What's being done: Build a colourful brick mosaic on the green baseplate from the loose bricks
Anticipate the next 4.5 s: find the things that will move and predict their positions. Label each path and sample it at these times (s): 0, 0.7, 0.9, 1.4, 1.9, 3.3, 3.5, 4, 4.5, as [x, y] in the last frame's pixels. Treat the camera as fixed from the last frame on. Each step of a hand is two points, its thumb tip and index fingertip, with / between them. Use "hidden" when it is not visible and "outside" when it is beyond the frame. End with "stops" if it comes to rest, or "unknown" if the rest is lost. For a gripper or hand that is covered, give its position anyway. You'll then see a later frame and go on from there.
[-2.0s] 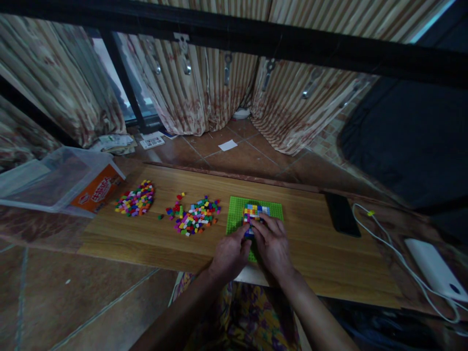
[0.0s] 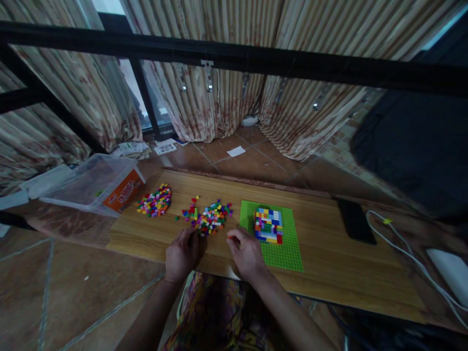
small pink brick: [233, 238] [269, 224] [265, 225] [264, 224] [267, 227] hidden hidden hidden hidden
small green brick: hidden hidden hidden hidden hidden hidden [226, 213] [228, 217] [270, 229]
right hand: [231, 238]/[226, 239] [273, 228]/[267, 231] [269, 227]/[263, 227] [269, 231]/[262, 222] [271, 236]/[267, 229] [233, 218]/[230, 219] [230, 214]/[228, 215] [231, 218]/[226, 218] [274, 235]/[267, 232]

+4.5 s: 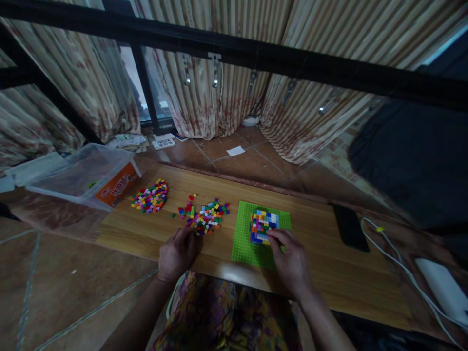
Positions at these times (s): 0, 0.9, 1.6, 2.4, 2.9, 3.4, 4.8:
small green brick: [267, 232] [263, 223] [264, 226] hidden hidden hidden hidden
small pale brick: hidden hidden hidden hidden [208, 230] [236, 253] [272, 230]
right hand: [271, 238]/[265, 235] [268, 232]/[262, 220] [272, 239]/[265, 224] [237, 245]/[230, 239] [209, 235]/[208, 237] [237, 256]/[232, 256] [275, 231]/[273, 230]

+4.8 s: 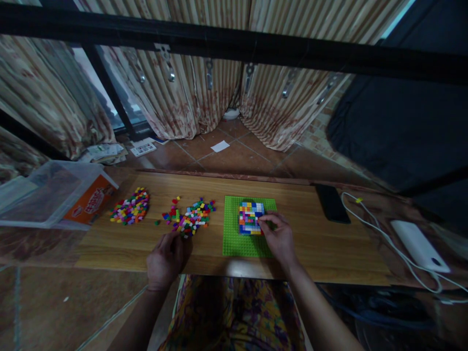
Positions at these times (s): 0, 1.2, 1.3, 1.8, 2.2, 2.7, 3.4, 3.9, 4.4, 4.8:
small blue brick: hidden hidden hidden [206, 223] [204, 229] [241, 232] [258, 219] stops
right hand: [261, 221]/[259, 220] [212, 235]/[208, 232] [208, 232]/[205, 230] [203, 228]/[205, 228] [206, 235]/[201, 237] [244, 237]/[235, 234] [262, 221]/[256, 223] [262, 220]/[257, 223] [259, 223]/[255, 227] [258, 223]/[254, 222]

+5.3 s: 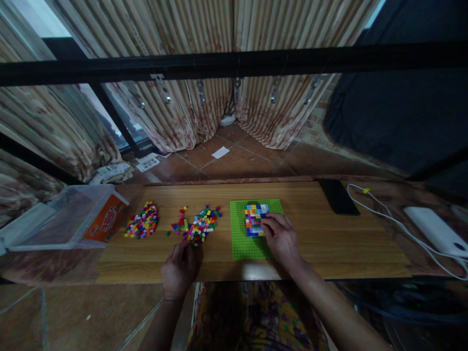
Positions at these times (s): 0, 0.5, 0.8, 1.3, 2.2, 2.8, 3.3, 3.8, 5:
small red brick: hidden hidden hidden hidden hidden [178, 215] [193, 195] [196, 207] [266, 222]
left hand: [189, 247]/[190, 245] [190, 248]/[191, 245] [190, 249]/[191, 244] [190, 249]/[191, 244] [181, 246]/[181, 239] [177, 236]/[175, 221] [175, 230]/[173, 216] [191, 216]/[197, 206] [181, 233]/[181, 225]
right hand: [263, 225]/[259, 223] [260, 226]/[256, 226] [262, 226]/[258, 225] [269, 225]/[263, 219] [269, 233]/[260, 225] [184, 216]/[176, 219] [194, 197]/[189, 195] [198, 207]/[194, 205] [272, 228]/[266, 220]

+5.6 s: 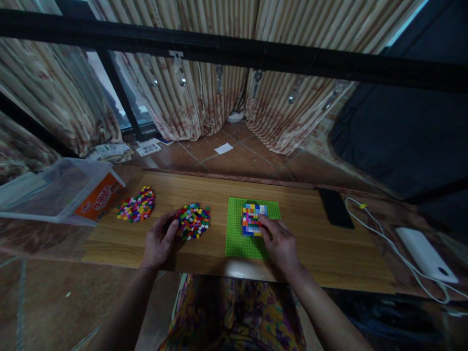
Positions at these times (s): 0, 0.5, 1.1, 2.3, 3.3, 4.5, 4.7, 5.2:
small red brick: hidden hidden hidden [204, 228] [264, 225] stops
right hand: [263, 228]/[257, 216] [268, 232]/[261, 219] [268, 242]/[257, 219] [206, 230]/[200, 230] [268, 227]/[264, 226] [268, 234]/[261, 227] stops

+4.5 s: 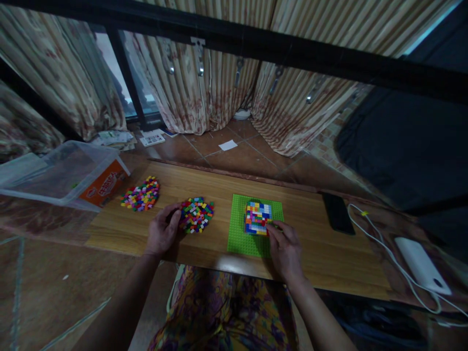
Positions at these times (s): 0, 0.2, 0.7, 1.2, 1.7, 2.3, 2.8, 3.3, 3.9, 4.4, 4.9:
small yellow brick: hidden hidden hidden hidden [199, 232] [209, 238] [262, 223] [257, 216] [256, 215] [256, 220] hidden
right hand: [271, 233]/[264, 226] [271, 233]/[264, 226] [271, 233]/[263, 226] [253, 243]/[246, 236] [200, 236]/[198, 234] [212, 240]/[205, 241] [266, 230]/[259, 227] [263, 224]/[255, 216] [263, 226]/[255, 217] [265, 232]/[255, 222] [241, 238]/[233, 234]

